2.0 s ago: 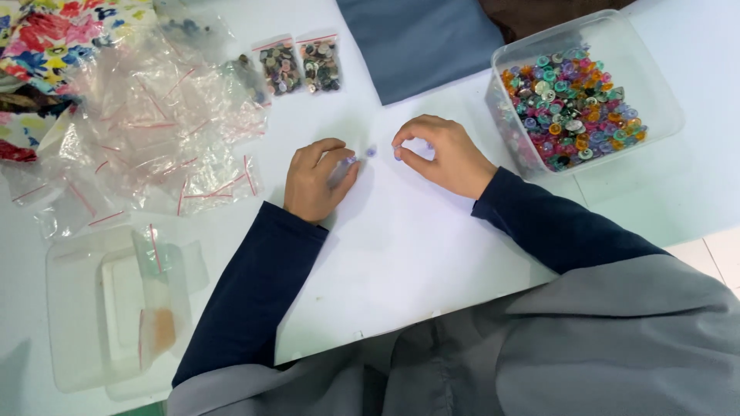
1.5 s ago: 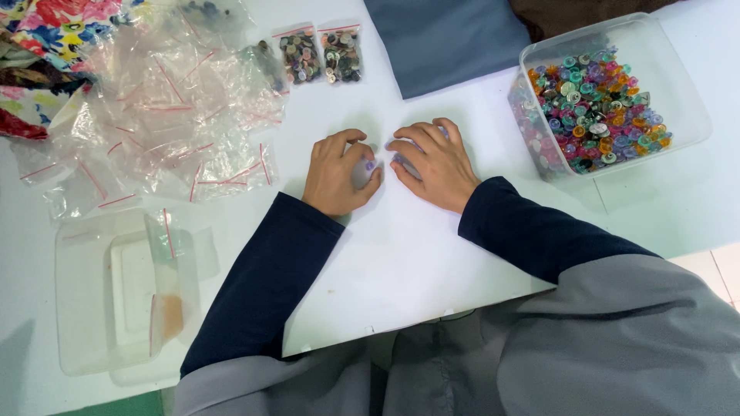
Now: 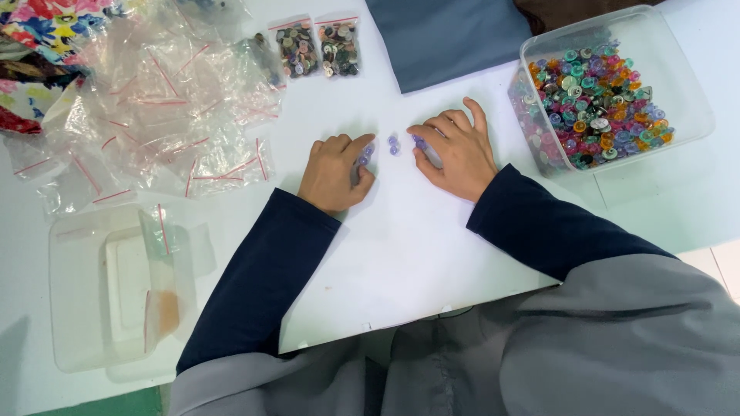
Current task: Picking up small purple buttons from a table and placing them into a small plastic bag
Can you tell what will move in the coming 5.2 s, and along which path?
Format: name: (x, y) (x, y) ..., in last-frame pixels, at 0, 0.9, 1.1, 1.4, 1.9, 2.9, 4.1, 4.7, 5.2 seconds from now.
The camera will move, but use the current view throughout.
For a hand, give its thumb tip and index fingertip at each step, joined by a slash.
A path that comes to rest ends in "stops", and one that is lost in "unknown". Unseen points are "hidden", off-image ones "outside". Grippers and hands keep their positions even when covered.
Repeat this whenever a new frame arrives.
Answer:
left hand: (363, 170)/(372, 139) (366, 167)/(372, 143) (367, 167)/(371, 143) (366, 167)/(371, 139) (489, 109)/(497, 75) (571, 120)/(557, 104) (599, 86)/(590, 86) (589, 95)/(596, 89) (603, 75)/(605, 79)
right hand: (416, 149)/(413, 132) (424, 145)/(411, 130) (424, 145)/(411, 129) (424, 146)/(412, 130) (555, 81)/(531, 51) (573, 116)/(574, 96) (613, 88)/(602, 85) (627, 93)/(614, 67) (570, 132)/(575, 122)

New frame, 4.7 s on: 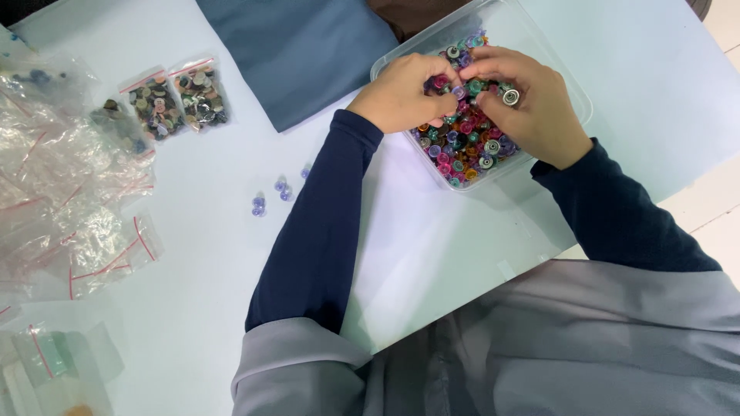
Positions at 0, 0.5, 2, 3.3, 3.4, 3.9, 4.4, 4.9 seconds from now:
pair of small purple buttons: (459, 91) (457, 82) (222, 226) (230, 228) (229, 228) (226, 228) (228, 227) (216, 233)
pair of small purple buttons: (258, 206) (258, 206) (258, 206) (248, 220) stops
pair of small purple buttons: (283, 190) (283, 190) hidden hidden hidden (268, 207) stops
pair of small purple buttons: (306, 172) (306, 172) (306, 172) hidden hidden hidden (296, 190) (294, 189)
pair of small purple buttons: (333, 165) (333, 165) (333, 165) (333, 165) (333, 165) (329, 169) (325, 173) (321, 177)
left hand: (452, 105)/(461, 95) (457, 84)/(461, 87) (239, 228)/(228, 223) (240, 232)/(236, 214) (240, 232)/(234, 214) (239, 232)/(232, 212) (241, 233)/(230, 211) (227, 237)/(203, 212)
right hand: (486, 97)/(464, 75) (451, 141)/(455, 129) (232, 220)/(223, 219) (248, 222)/(241, 213) (251, 221)/(241, 210) (274, 207)/(266, 198) (308, 190)/(290, 178) (326, 181)/(307, 166)

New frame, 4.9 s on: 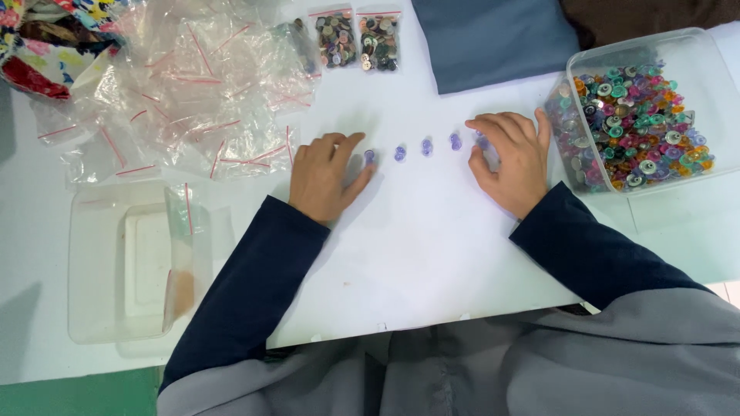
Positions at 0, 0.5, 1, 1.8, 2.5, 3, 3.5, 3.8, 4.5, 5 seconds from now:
small clear zip bag with red seal: (275, 149) (275, 149) (275, 144) (289, 178) (325, 182) (328, 182) (335, 182) (341, 185) (322, 158) (331, 161)
left hand: (370, 167)/(362, 136) (301, 169)/(296, 149) (312, 151)/(294, 137) (285, 135)/(275, 140) (327, 150)/(328, 150) (340, 156)/(329, 161) (344, 163)/(333, 162) (358, 178)/(342, 167) (306, 129)/(340, 135) (312, 131)/(356, 138)
right hand: (475, 146)/(467, 126) (478, 145)/(470, 126) (411, 161)/(400, 150) (306, 205)/(280, 153) (331, 153)/(337, 140) (348, 146)/(338, 145) (347, 164)/(340, 160) (362, 171)/(359, 176) (368, 160)/(361, 146) (375, 159)/(369, 157)

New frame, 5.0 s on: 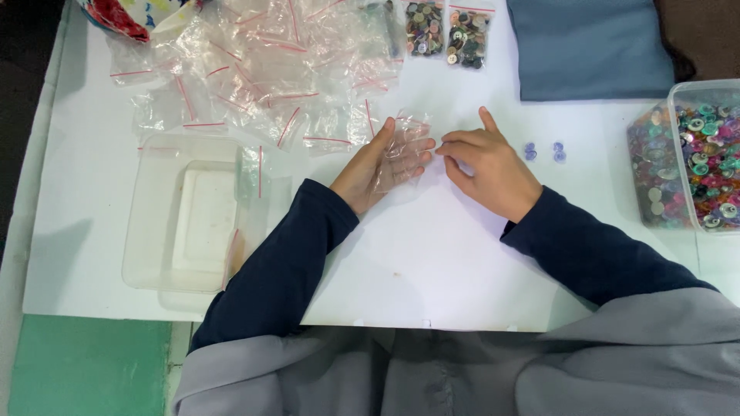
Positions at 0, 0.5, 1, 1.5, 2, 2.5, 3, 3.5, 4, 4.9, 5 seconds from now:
small clear zip bag with red seal: (404, 150) (427, 172) (407, 144) (456, 160) (455, 148) (464, 158) (461, 154) (462, 157) (473, 168) stops
pair of small purple buttons: (441, 153) (440, 144) (411, 177) hidden hidden hidden hidden hidden hidden hidden hidden
pair of small purple buttons: hidden hidden (459, 155) (516, 110) hidden hidden hidden hidden hidden hidden hidden
pair of small purple buttons: (503, 151) (503, 151) (503, 151) (503, 151) (503, 151) (537, 110) hidden hidden hidden hidden hidden
pair of small purple buttons: (530, 151) (530, 151) (530, 151) (530, 151) (530, 151) (530, 151) (530, 151) (534, 133) hidden hidden hidden
pair of small purple buttons: (558, 151) (558, 151) (558, 151) (558, 151) (558, 151) (558, 151) (558, 151) (558, 151) (558, 151) (508, 141) hidden
left hand: (391, 117)/(427, 132) (423, 145)/(446, 157) (385, 115)/(423, 121) (451, 135)/(476, 138) (444, 110)/(481, 125) (459, 127)/(489, 139) (455, 122)/(484, 133) (454, 123)/(487, 143) (469, 140)/(498, 153) stops
right hand: (445, 157)/(440, 153) (446, 146)/(441, 132) (469, 163)/(460, 155) (515, 119)/(512, 99) (509, 151)/(504, 136) (528, 115)/(529, 105) (529, 120)/(524, 108) (524, 139)/(522, 130) (523, 133)/(520, 129) (503, 148)/(508, 128) (502, 143)/(503, 132)

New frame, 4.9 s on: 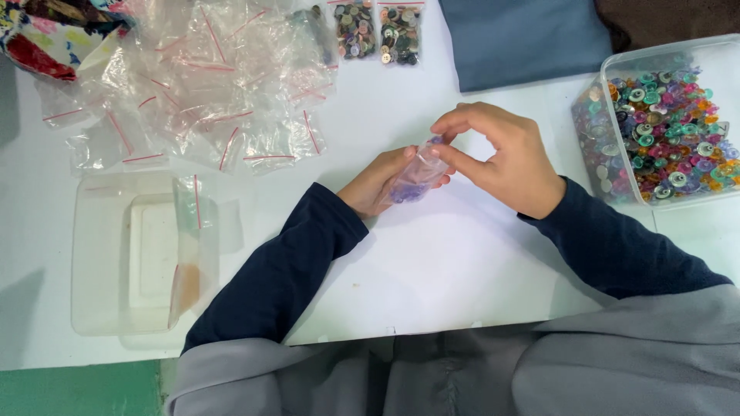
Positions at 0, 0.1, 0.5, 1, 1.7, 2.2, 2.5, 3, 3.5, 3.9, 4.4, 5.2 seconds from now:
small clear zip bag with red seal: (419, 173) (418, 174) (413, 149) (447, 111) (450, 127) (445, 135) (449, 125) (450, 123) (443, 135) (436, 138) (437, 132) (429, 131)
left hand: (415, 142)/(447, 153) (413, 142)/(445, 153) (392, 128)/(430, 127) (426, 161)/(421, 130) (427, 165)/(425, 166) (423, 173)/(413, 176) (429, 168)/(420, 168) (427, 154)/(426, 151) (424, 159)/(428, 162) (416, 155)/(416, 159) (425, 154)/(421, 152) (419, 152)/(414, 153)
right hand: (434, 148)/(434, 129) (431, 144)/(428, 134) (421, 174)/(421, 133) (441, 142)/(440, 132) (434, 163)/(430, 146) (429, 168)/(426, 154) (434, 162)/(430, 146) (434, 155)/(432, 144) (433, 161)/(433, 149) (435, 161)/(435, 147) (429, 174)/(428, 150) (431, 170)/(430, 151)

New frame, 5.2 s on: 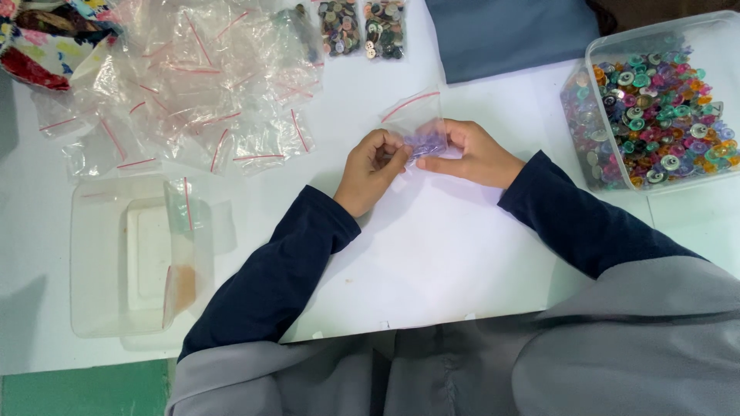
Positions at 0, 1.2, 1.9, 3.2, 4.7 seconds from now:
small clear zip bag with red seal: (417, 127) (428, 146) (419, 132) (410, 124) (416, 129)
left hand: (408, 149)/(404, 150) (411, 153)/(410, 149) (406, 150)/(402, 150) (401, 131)/(400, 141) (422, 161)/(414, 148)
right hand: (420, 166)/(418, 147) (426, 154)/(425, 149) stops

